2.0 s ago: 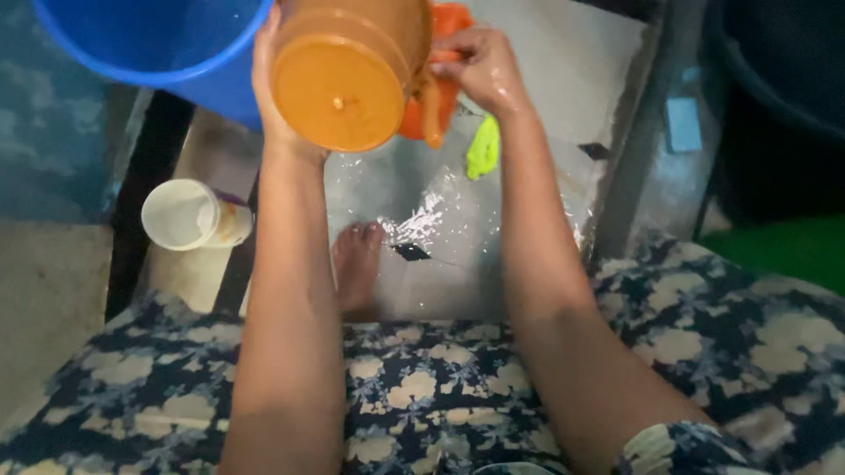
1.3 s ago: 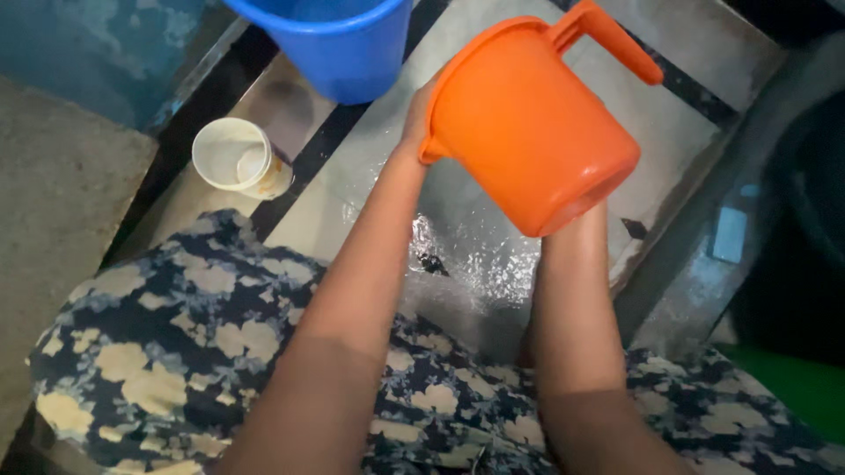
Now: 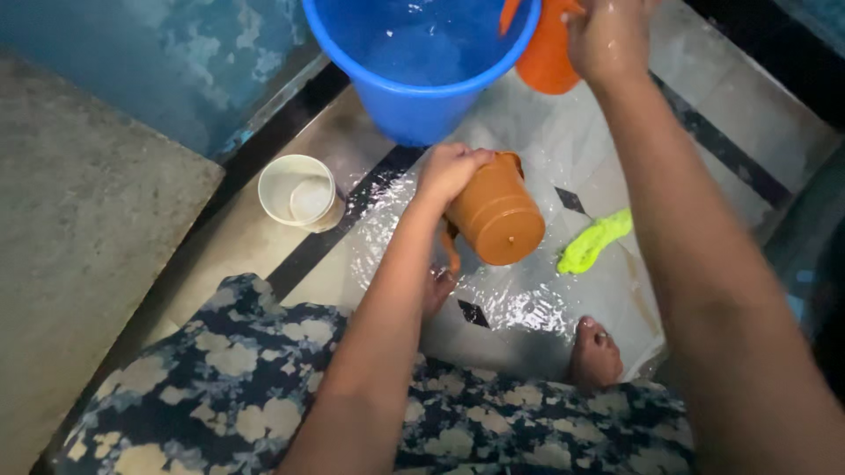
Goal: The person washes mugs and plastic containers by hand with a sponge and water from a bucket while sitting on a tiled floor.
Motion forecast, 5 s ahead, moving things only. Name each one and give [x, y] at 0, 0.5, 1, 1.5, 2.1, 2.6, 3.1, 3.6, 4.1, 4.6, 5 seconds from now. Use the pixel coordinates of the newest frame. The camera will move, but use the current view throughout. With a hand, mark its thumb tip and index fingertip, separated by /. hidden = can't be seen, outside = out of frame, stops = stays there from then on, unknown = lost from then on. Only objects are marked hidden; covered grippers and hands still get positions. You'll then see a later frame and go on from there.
brownish-orange plastic mug: [494, 211] [506, 176] [523, 195] [558, 227] [539, 244] [607, 222] [549, 236] [481, 252] [629, 235] [594, 230] [501, 207]
bright orange plastic mug: [548, 46] [550, 84] stops
neon green scrubbing sponge: [594, 243] [590, 214] [752, 276] [764, 325] [749, 304] [567, 167] [587, 189] [544, 159] [607, 167] [557, 179] [533, 247]
left hand: [488, 155]/[478, 165] [474, 145]/[473, 153] [530, 182]/[530, 163] [570, 219]/[567, 215] [549, 222]/[538, 216] [545, 147]/[550, 175] [583, 135]/[586, 132] [523, 100]/[535, 149] [592, 143]/[590, 158] [541, 143]/[548, 157] [578, 184]/[547, 205]
right hand: [575, 13]/[585, 3] [539, 238]/[569, 219] [755, 269]/[808, 271] [770, 324]/[812, 324] [782, 286]/[802, 278] [534, 196]/[556, 172] [536, 258]/[573, 185] [475, 224]/[537, 134] [535, 212]/[577, 166] [515, 237]/[538, 182] [511, 253]/[544, 197]

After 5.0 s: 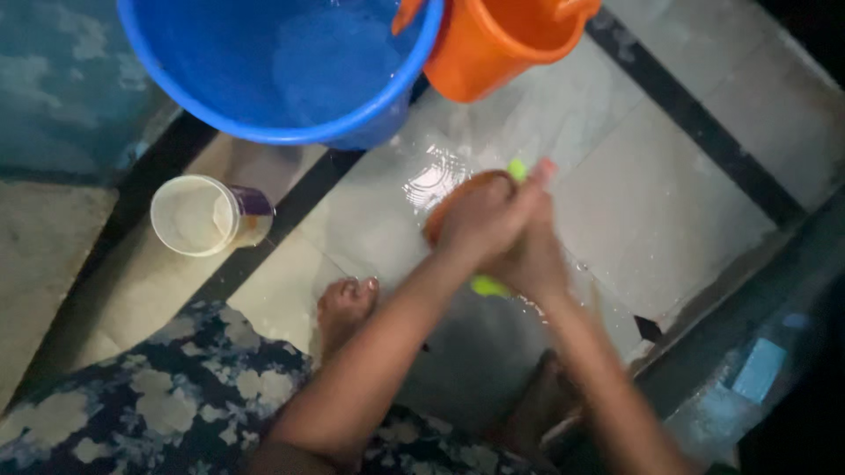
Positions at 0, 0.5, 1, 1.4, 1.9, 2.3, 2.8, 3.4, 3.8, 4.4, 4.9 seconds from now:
brownish-orange plastic mug: [462, 205] [481, 180] [478, 178] [513, 202] [520, 202] [534, 149] [477, 142] [503, 165] [517, 190] [511, 173] [562, 209]
neon green scrubbing sponge: [499, 251] [493, 221] [501, 222] [574, 226] [563, 210] [517, 139] [497, 146] [528, 191] [568, 222] [585, 213] [644, 194]
left hand: [549, 184]/[518, 202] [505, 185]/[499, 196] [506, 202]/[500, 198] [522, 221]/[514, 220] [503, 174]/[527, 168] [459, 137]/[490, 161] [464, 129]/[485, 143] [478, 145]/[485, 151] [463, 143]/[485, 147] [443, 129]/[460, 144] [504, 154]/[513, 164]
right hand: [474, 256]/[515, 192] [471, 235]/[499, 182] [467, 227]/[492, 161] [516, 230]/[541, 130] [514, 234]/[528, 124] [489, 221]/[516, 141] [463, 218]/[485, 146] [491, 212]/[545, 135] [599, 174]/[593, 161] [618, 169]/[595, 165] [659, 149]/[644, 144]

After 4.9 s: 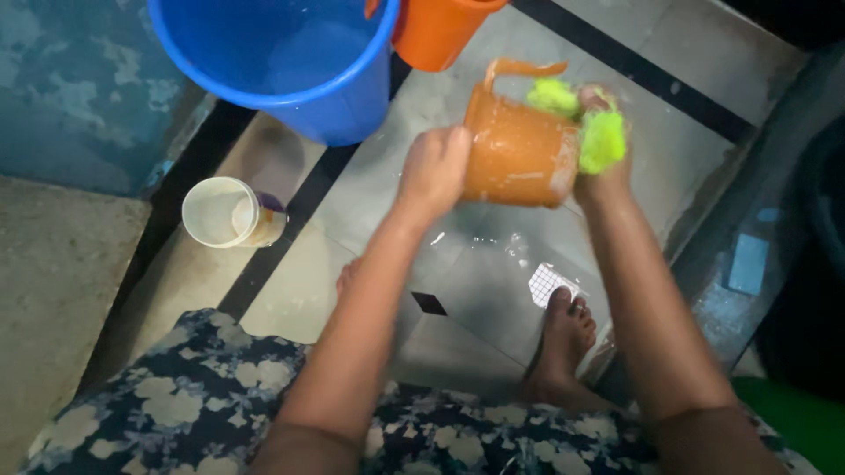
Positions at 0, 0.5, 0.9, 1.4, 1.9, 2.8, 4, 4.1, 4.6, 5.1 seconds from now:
brownish-orange plastic mug: [520, 152] [506, 145] [498, 130] [482, 141] [516, 180] [511, 185] [496, 196] [520, 215] [531, 206] [555, 217]
neon green scrubbing sponge: [589, 129] [563, 151] [573, 177] [575, 181] [581, 170] [622, 235] [588, 234] [573, 200] [636, 202] [531, 207]
left hand: [461, 110]/[473, 122] [495, 145]/[489, 144] [506, 161]/[498, 160] [498, 151]/[477, 157] [540, 184]/[501, 206] [550, 198]/[516, 212] [526, 202]/[493, 220] [548, 213]/[515, 227] [555, 231]/[532, 224] [505, 185]/[517, 185]
right hand: [592, 87]/[581, 87] [560, 88]/[564, 86] [555, 113]/[540, 119] [555, 168]/[580, 146] [595, 198]/[580, 164] [588, 219]/[587, 196] [575, 223]/[574, 204] [572, 198]/[576, 182] [622, 193]/[622, 166] [524, 278]/[536, 202]

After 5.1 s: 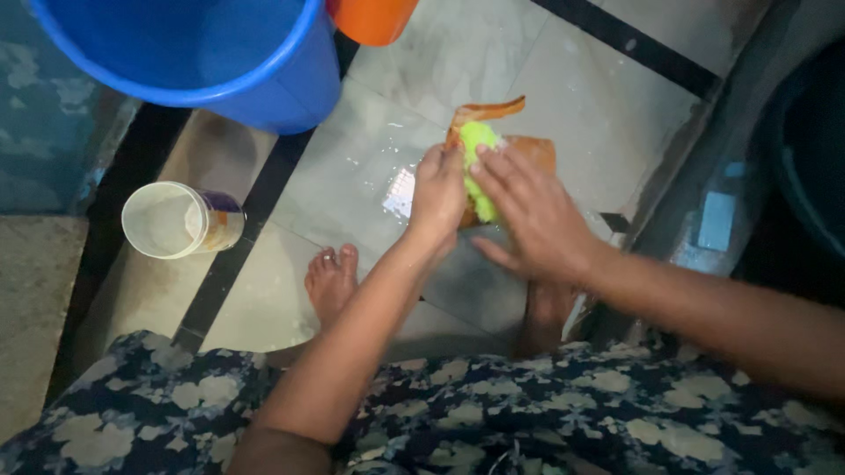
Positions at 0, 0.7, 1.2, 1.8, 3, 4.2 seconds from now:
brownish-orange plastic mug: [512, 169] [485, 135] [510, 151] [487, 178] [498, 147] [452, 150]
neon green scrubbing sponge: [481, 161] [492, 168] [544, 155] [492, 144] [515, 137] [504, 124]
left hand: [455, 144]/[469, 143] [465, 149]/[471, 153] [478, 149]/[489, 150] [464, 132]/[498, 146] [465, 133]/[497, 124] [440, 181]/[445, 170]
right hand: [488, 237]/[484, 154] [478, 214]/[482, 116] [510, 212]/[527, 124] [486, 211]/[488, 105] [511, 181]/[519, 68] [512, 128]/[510, 100]

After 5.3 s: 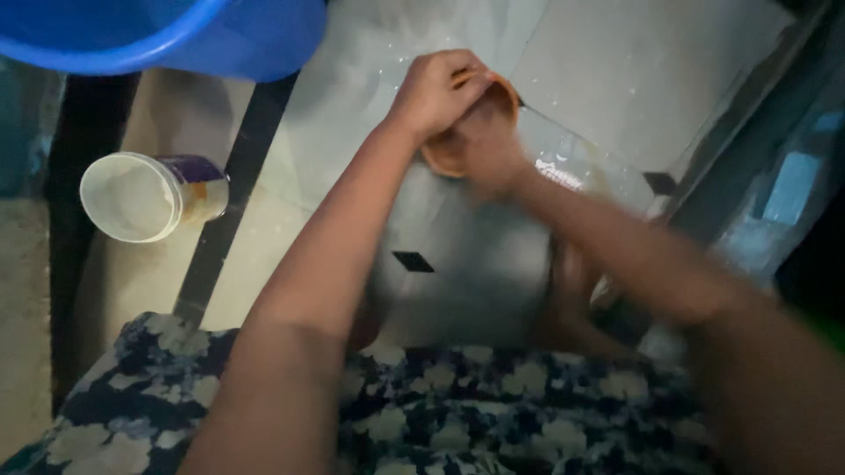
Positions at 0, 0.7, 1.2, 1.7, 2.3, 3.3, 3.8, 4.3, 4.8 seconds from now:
brownish-orange plastic mug: [473, 121] [500, 115] [497, 121] [496, 117] [507, 91] [506, 100] stops
neon green scrubbing sponge: hidden [469, 200] [425, 212] [456, 165] [500, 98] [520, 111] [502, 130] [481, 148] [479, 163]
left hand: [490, 79]/[483, 74] [512, 78]/[509, 72] [513, 76]/[506, 74] [514, 62]/[482, 62] [522, 39]/[520, 39] [555, 63]/[542, 61] [551, 64]/[536, 66] [554, 63]/[535, 61] [553, 68]/[536, 69]
right hand: [473, 186]/[446, 123] [448, 173]/[439, 142] [423, 166]/[436, 143] [449, 191]/[447, 148] [497, 161]/[480, 122] [505, 156]/[502, 140] [494, 153]/[489, 142] [475, 168]/[476, 145] [425, 159]/[429, 129]

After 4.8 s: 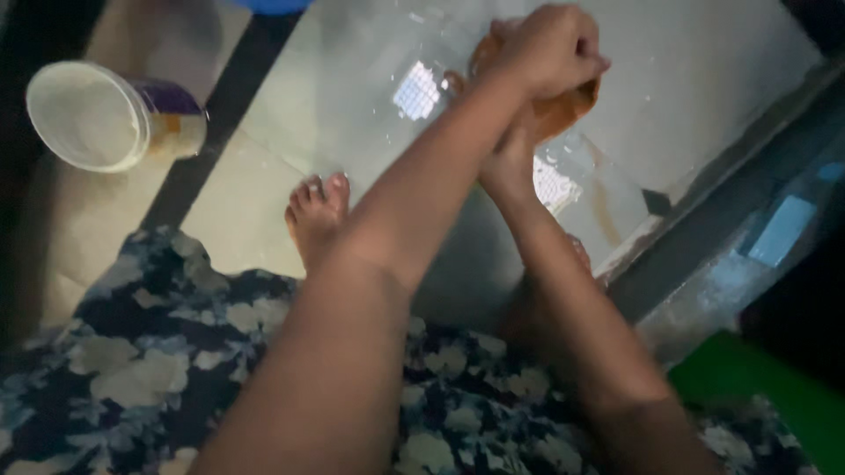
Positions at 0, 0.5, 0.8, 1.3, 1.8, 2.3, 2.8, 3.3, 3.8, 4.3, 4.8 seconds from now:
brownish-orange plastic mug: [547, 92] [548, 87] [529, 95] [557, 90] [537, 84] [535, 94] [527, 113] [532, 127] [542, 136] stops
neon green scrubbing sponge: [501, 149] [494, 163] [585, 120] [529, 153] [478, 182] [477, 136] [502, 110] [528, 107] [557, 129] [559, 141] [524, 103]
left hand: [604, 69]/[586, 65] [607, 72]/[591, 66] [595, 60]/[579, 52] [610, 59]/[592, 56] [576, 39]/[570, 18] [564, 41]/[559, 19] [539, 54]/[524, 54] [552, 69]/[535, 75] [561, 79]/[540, 77] [552, 68]/[534, 72] [549, 64]/[538, 71]
right hand: [454, 131]/[464, 101] [468, 130]/[467, 89] [517, 108]/[509, 66] [485, 122]/[494, 90] [487, 105]/[496, 82] [471, 142]/[488, 92] [476, 134]/[481, 117] [489, 162]/[493, 160] [506, 171]/[502, 162] [502, 165]/[493, 156] [484, 141]/[484, 134]

